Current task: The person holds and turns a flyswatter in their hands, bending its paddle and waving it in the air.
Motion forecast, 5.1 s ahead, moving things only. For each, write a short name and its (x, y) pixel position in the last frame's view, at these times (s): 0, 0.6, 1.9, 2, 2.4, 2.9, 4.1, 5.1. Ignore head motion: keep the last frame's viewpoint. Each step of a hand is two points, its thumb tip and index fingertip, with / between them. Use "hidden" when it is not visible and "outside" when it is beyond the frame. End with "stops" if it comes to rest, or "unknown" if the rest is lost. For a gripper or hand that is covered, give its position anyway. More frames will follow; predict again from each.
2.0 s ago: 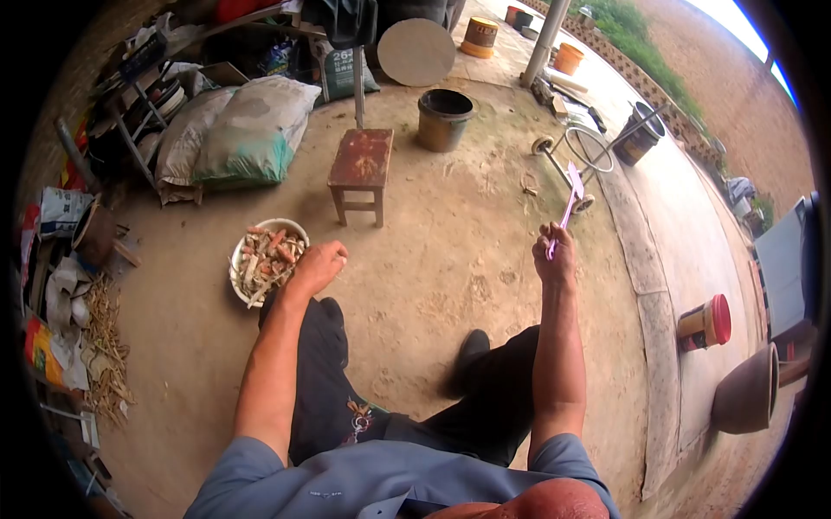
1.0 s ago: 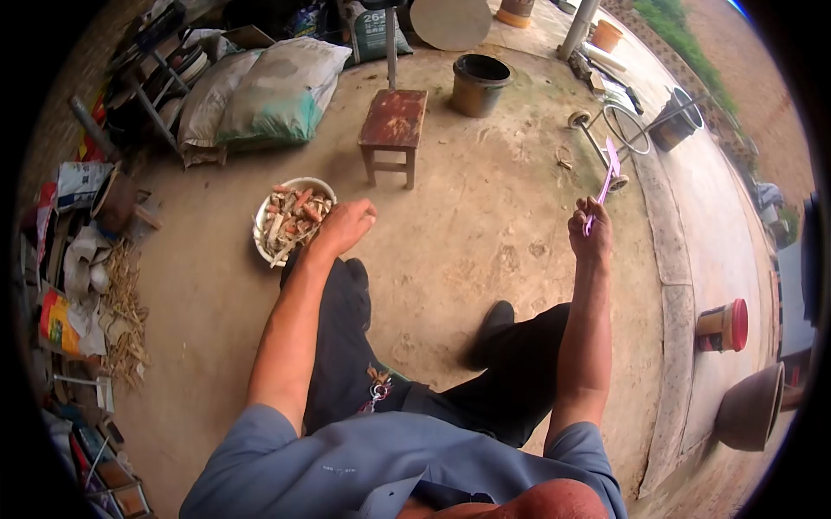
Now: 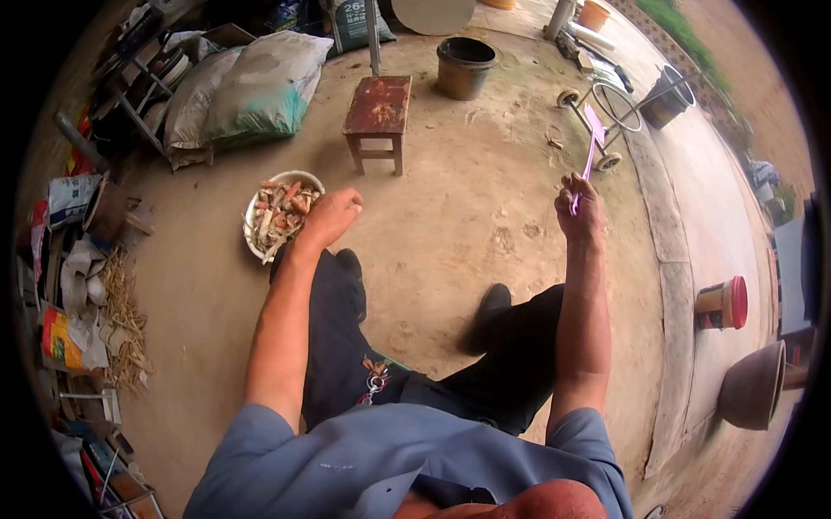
pink plastic flyswatter: (591, 153) (584, 145) (472, 101) (445, 104) (375, 147) (358, 161) (344, 169) (337, 165)
left hand: (359, 208)/(358, 203) (357, 207)/(357, 201) (358, 198)/(356, 181) (356, 191)/(353, 173) (353, 173)/(351, 155) (334, 163)/(341, 149) (307, 157)/(323, 150) (309, 157)/(323, 147)
right hand: (577, 176)/(575, 178) (569, 176)/(567, 175) (507, 196)/(502, 186) (499, 204)/(492, 195) (468, 236)/(459, 227) (452, 247)/(446, 239) (440, 252)/(431, 244) (440, 246)/(442, 246)

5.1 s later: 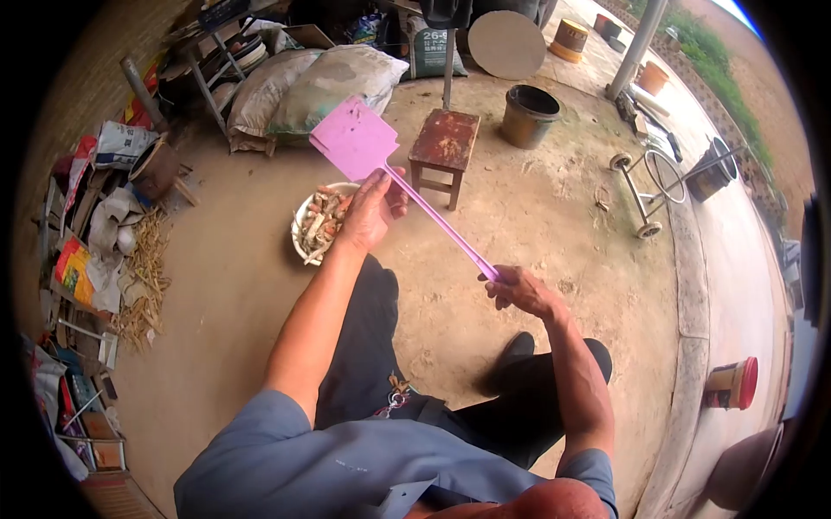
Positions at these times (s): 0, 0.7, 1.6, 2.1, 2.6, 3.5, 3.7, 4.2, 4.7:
pink plastic flyswatter: (408, 189) (397, 178) (391, 169) (398, 166) (478, 116) (478, 130) (496, 127) (525, 141) (541, 154)
left hand: (388, 176)/(401, 171) (407, 190)/(416, 186) (413, 193)/(419, 185) (422, 198)/(431, 191) (446, 237)/(445, 230) (439, 243)/(439, 226) (438, 246)/(437, 228) (432, 247)/(429, 229) (431, 246)/(426, 231)
right hand: (488, 284)/(488, 286) (478, 274)/(474, 280) (472, 277)/(475, 285) (461, 274)/(466, 278) (501, 229)/(506, 241) (495, 191)/(497, 202) (523, 195)/(516, 206) (561, 220)/(544, 230) (572, 238)/(552, 247)

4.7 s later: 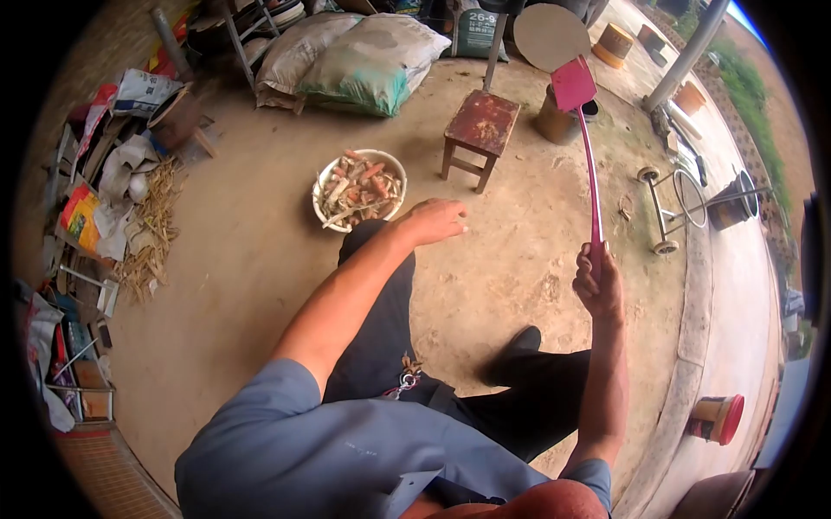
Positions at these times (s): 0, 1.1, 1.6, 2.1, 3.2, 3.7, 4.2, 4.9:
pink plastic flyswatter: (590, 156) (498, 162) (477, 191) (471, 197) (463, 201) (471, 205) (476, 205) (491, 205)
left hand: (465, 228)/(461, 212) (427, 145)/(431, 143) (395, 143)/(403, 134) (388, 144)/(386, 138) (383, 147)/(382, 145) (383, 150)/(383, 146) (381, 150)/(381, 146) (399, 158)/(397, 154)
right hand: (606, 244)/(586, 250) (568, 266)/(554, 277) (556, 279)/(558, 285) (547, 288)/(554, 296) (539, 295)/(548, 305) (547, 296)/(555, 305) (553, 296)/(557, 298) (572, 285)/(576, 282)

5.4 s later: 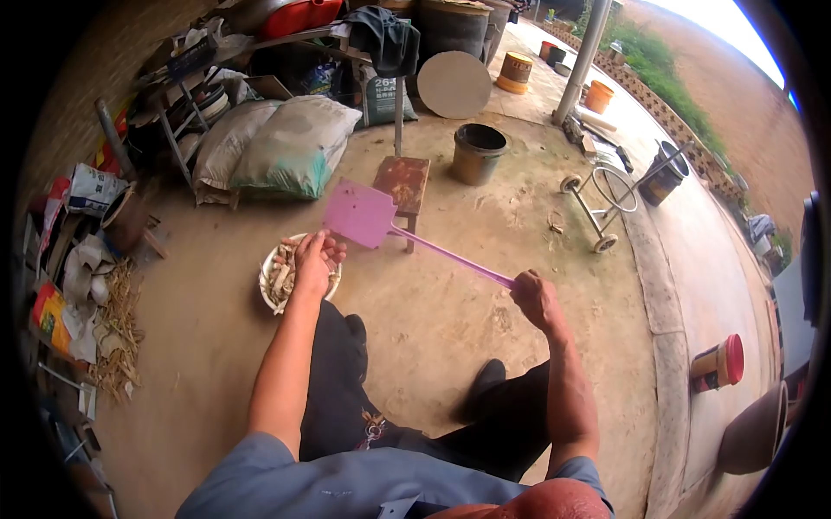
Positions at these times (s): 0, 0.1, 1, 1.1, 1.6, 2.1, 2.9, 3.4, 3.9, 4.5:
pink plastic flyswatter: (418, 240) (440, 220) (598, 225) (604, 233) (600, 243) (597, 234) (577, 254) (575, 256) (569, 259) (566, 261)
left hand: (320, 232)/(327, 234) (321, 232)/(329, 235) (353, 255)/(352, 250) stops
right hand: (515, 292)/(517, 289) (520, 284)/(524, 282) (587, 260)/(578, 261) (583, 261)/(575, 262) (574, 262)/(569, 264) (586, 265)/(581, 265) (578, 266)/(573, 270) (578, 266)/(570, 271) stops

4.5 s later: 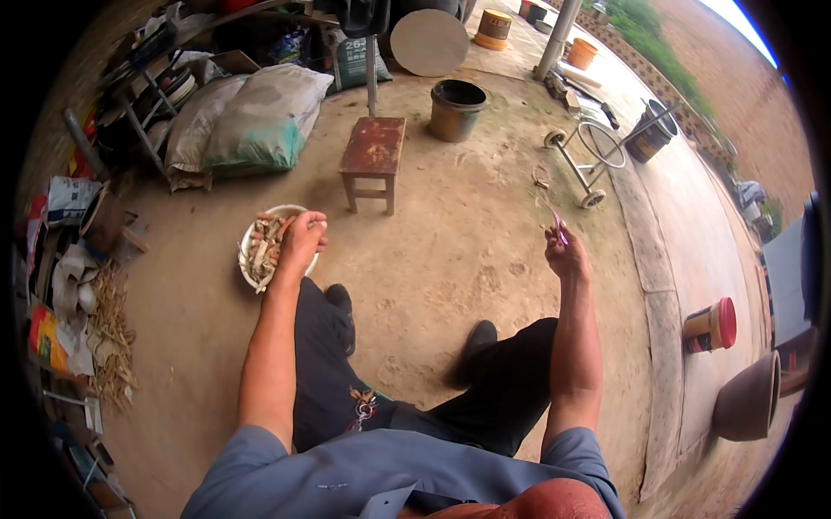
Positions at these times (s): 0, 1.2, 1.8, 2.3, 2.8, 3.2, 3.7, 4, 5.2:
pink plastic flyswatter: (556, 218) (569, 190) (574, 193) (587, 174) (583, 170) (580, 165) (568, 187) (564, 186) (589, 175)
right hand: (561, 223)/(555, 227) (563, 221)/(558, 219) (561, 216)/(563, 220) (565, 212)/(564, 213) (570, 209)/(563, 210) (569, 210)/(560, 206) (564, 213)/(556, 210) (562, 214)/(554, 209) (570, 210)/(563, 207)

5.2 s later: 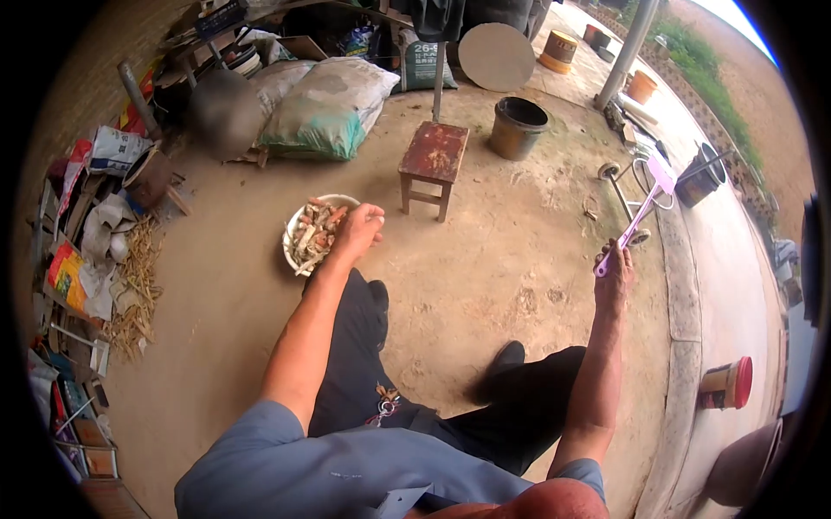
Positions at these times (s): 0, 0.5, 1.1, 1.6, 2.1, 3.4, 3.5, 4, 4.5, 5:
pink plastic flyswatter: (641, 213) (642, 220) (641, 224) (611, 248) (613, 244) (630, 227) (624, 232) (618, 238) (621, 236) (629, 226)
right hand: (619, 244)/(612, 240) (621, 244)/(617, 249) (618, 244)/(614, 249) (608, 251)/(602, 256) (607, 248)/(602, 253) stops

